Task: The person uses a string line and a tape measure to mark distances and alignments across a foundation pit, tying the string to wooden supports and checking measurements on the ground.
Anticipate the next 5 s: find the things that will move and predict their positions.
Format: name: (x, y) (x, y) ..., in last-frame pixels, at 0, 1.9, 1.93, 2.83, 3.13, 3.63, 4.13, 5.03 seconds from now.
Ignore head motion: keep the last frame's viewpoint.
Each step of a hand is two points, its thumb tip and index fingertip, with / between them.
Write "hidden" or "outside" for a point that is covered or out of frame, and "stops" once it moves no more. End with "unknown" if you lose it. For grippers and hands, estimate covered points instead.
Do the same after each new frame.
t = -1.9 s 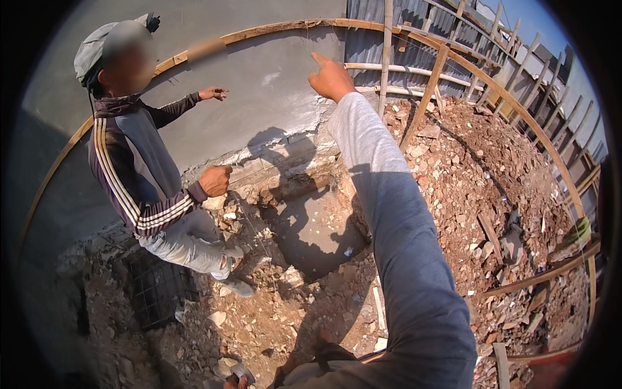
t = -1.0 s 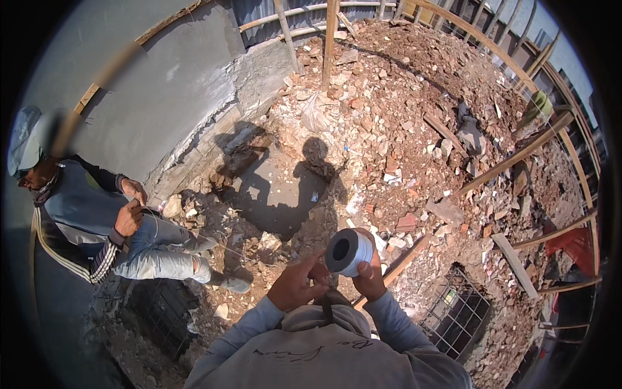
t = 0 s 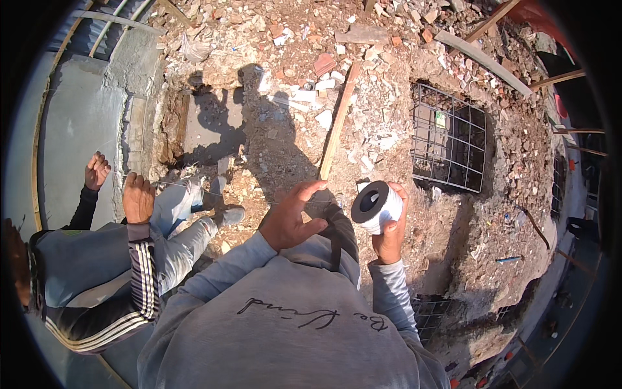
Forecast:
spool of white string: (376, 207) (281, 190) (276, 187) (267, 189) (268, 192) (233, 173) (274, 183) (213, 191)
left hand: (325, 224)/(322, 184) (289, 178)/(296, 165) (283, 175)/(286, 160) (269, 179)/(270, 162) (271, 184)/(274, 168) (232, 160)/(231, 149) (267, 169)/(272, 159) (207, 175)/(209, 164)
right hand: (393, 223)/(389, 185) (466, 193)/(451, 189) (468, 192)/(455, 186) (303, 167)/(288, 147) (315, 181)/(314, 179) (383, 113)/(380, 111) (282, 159)/(262, 145) (341, 92)/(342, 99)

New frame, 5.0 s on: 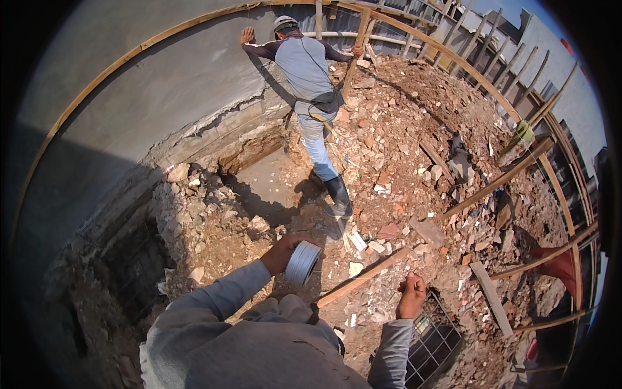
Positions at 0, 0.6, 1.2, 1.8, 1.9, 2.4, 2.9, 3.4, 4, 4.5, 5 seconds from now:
spool of white string: (302, 263) (342, 277) (347, 288) (329, 282) (329, 284) (323, 289) (399, 343) outside outside outside hidden
left hand: (311, 251)/(318, 246) (349, 269)/(354, 260) (356, 281)/(361, 270) (335, 270)/(341, 263) (335, 272)/(342, 267) (334, 283)/(343, 278) (410, 329)/(423, 338) outside (417, 353)/(415, 353) (414, 334)/(412, 333) outside
right hand: (410, 276)/(406, 280) (354, 295)/(344, 287) (342, 305)/(340, 290) (398, 320)/(393, 319) (397, 320)/(392, 319) (384, 332)/(384, 332) (390, 373)/(409, 351) outside outside unknown

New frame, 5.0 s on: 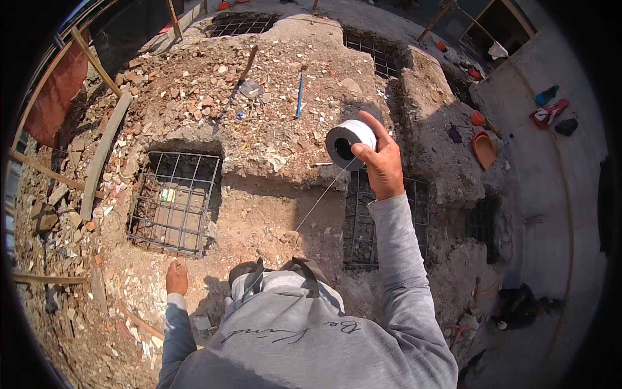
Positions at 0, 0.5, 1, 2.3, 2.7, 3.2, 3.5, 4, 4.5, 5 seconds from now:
spool of white string: (351, 145) (327, 106) (310, 37) outside outside outside outside outside outside outside
left hand: (184, 269)/(178, 261) (250, 137)/(256, 145) (225, 170)/(224, 173) (250, 6)/(246, 5) outside outside outside outside outside outside
right hand: (352, 148)/(362, 117) (335, 107)/(322, 84) (308, 35)/(312, 31) outside outside outside outside outside outside outside

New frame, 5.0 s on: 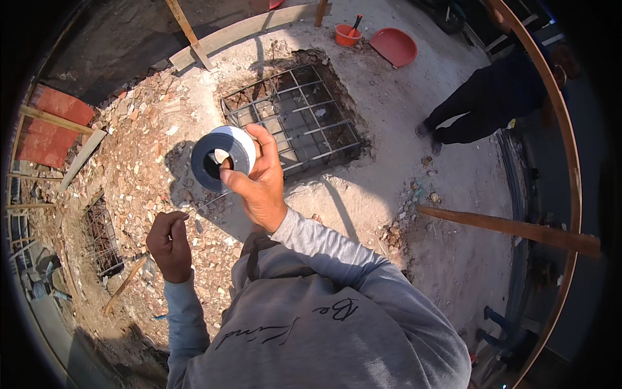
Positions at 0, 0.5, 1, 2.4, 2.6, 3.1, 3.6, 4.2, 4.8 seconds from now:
spool of white string: (223, 159) (348, 124) (424, 145) (425, 110) (413, 86) (410, 57) (402, 26) outside hidden
left hand: (178, 220)/(182, 217) (177, 217)/(179, 217) (188, 176)/(187, 179) (315, 119)/(305, 118) (348, 120)/(340, 126) (397, 52)/(391, 58) (409, 26)/(392, 22) outside unknown
right hand: (226, 175)/(247, 128) (349, 122)/(362, 111) (433, 147)/(428, 123) (430, 110)/(416, 100) (422, 90)/(406, 81) (418, 59)/(417, 48) (403, 18)/(393, 6) outside unknown

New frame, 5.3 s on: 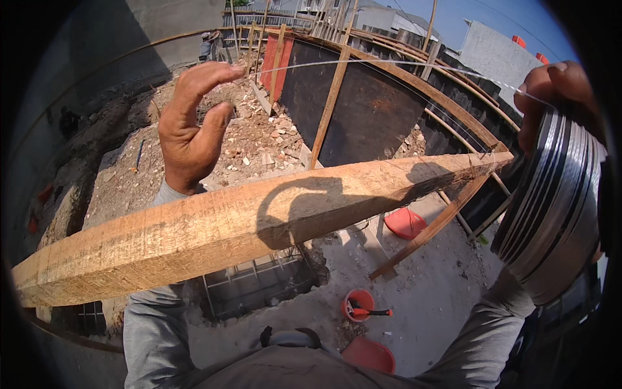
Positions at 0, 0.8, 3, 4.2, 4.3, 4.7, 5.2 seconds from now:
spool of white string: (552, 202) (451, 291) (394, 271) (401, 272) (401, 272) (398, 270) (391, 269)
left hand: (220, 102)/(231, 79) (284, 248)/(284, 234) (302, 213)/(263, 177) (311, 212)/(267, 179) (310, 213)/(267, 179) (313, 214)/(267, 178) (303, 213)/(267, 178)
right hand: (503, 154)/(492, 70) (436, 285)/(447, 246) (386, 261)/(400, 211) (400, 245)/(392, 233) (400, 244)/(391, 233) (392, 249)/(393, 225) (383, 261)/(388, 223)

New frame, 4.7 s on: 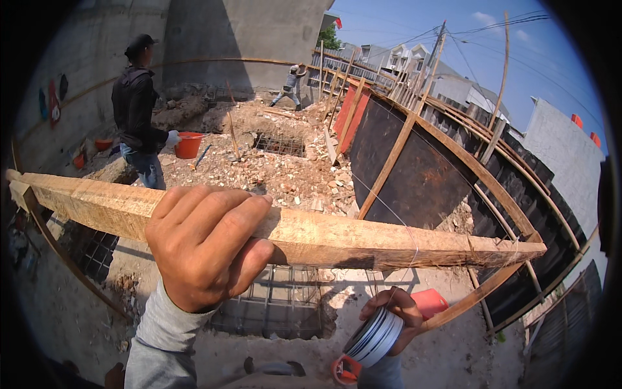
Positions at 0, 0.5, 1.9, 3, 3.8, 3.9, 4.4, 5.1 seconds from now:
spool of white string: (373, 336) (368, 333) (360, 331) (362, 328) (362, 327) (362, 327) (362, 329) (344, 339)
left hand: (275, 239)/(254, 201) (270, 237)/(253, 200) (270, 236)/(252, 198) (274, 237)/(250, 200) (274, 236)/(251, 199) (274, 236)/(250, 199) (274, 236)/(251, 202) (258, 229)/(249, 197)
right hand: (375, 314)/(386, 292) (364, 322)/(382, 288) (355, 315)/(363, 293) (357, 313)/(363, 290) (360, 312)/(362, 291) (360, 312)/(362, 290) (358, 313)/(363, 292) (343, 332)/(354, 294)

